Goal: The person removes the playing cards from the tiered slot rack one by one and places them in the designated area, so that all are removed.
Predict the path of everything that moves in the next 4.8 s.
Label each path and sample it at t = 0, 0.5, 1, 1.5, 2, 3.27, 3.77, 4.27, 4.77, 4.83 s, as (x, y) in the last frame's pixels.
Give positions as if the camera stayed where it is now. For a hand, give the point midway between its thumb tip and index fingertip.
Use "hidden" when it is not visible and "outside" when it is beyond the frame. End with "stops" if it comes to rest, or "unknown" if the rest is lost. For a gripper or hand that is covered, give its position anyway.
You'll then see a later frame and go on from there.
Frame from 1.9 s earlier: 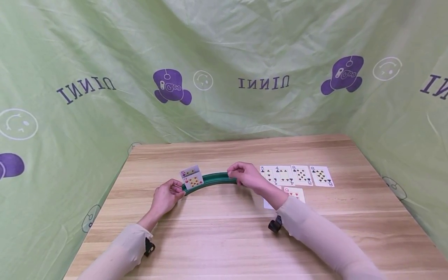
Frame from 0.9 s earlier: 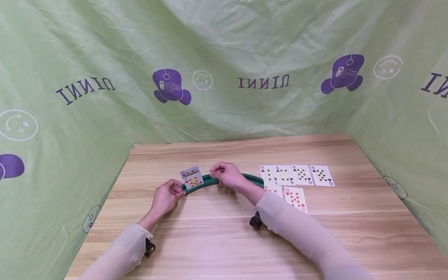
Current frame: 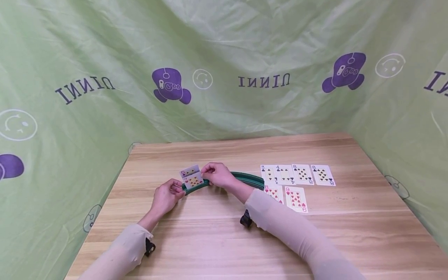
seven of hearts playing card: (194, 180) (194, 181) (198, 177) (205, 179) (214, 178) (240, 175) (254, 177) (267, 179) (277, 181) (279, 182)
right hand: (201, 176) (200, 175) (205, 171) (212, 172) (220, 171) (248, 167) (262, 168) (277, 171) (288, 173) (290, 173)

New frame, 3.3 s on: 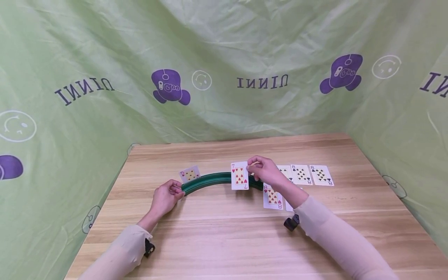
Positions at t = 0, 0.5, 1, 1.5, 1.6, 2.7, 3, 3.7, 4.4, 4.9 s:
seven of hearts playing card: (239, 176) (253, 177) (266, 180) (275, 181) (278, 182) (298, 188) (304, 190) (315, 195) (312, 198) (312, 198)
right hand: (247, 167) (261, 168) (275, 171) (287, 173) (288, 173) (308, 179) (314, 181) (325, 187) (321, 189) (321, 187)

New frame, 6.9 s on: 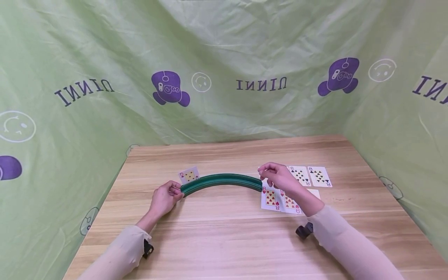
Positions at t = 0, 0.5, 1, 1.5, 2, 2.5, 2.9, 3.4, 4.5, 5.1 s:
five of diamonds playing card: (189, 176) (189, 176) (189, 176) (189, 176) (189, 176) (189, 176) (189, 176) (189, 176) (200, 172) (213, 172)
right hand: (261, 173) (248, 171) (232, 171) (221, 171) (212, 170) (205, 171) (198, 170) (195, 170) (206, 165) (220, 164)

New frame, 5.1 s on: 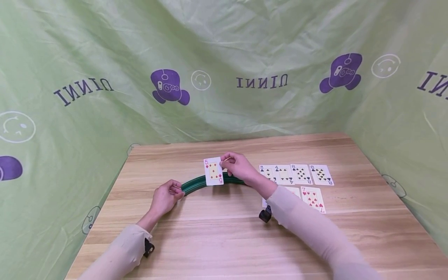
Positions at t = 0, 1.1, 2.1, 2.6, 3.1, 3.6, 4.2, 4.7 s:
five of diamonds playing card: (214, 171) (244, 172) (275, 176) (287, 179) (303, 182) (312, 184) (323, 188) (333, 192)
right hand: (220, 163) (252, 164) (285, 168) (298, 171) (313, 174) (323, 176) (334, 178) (344, 183)

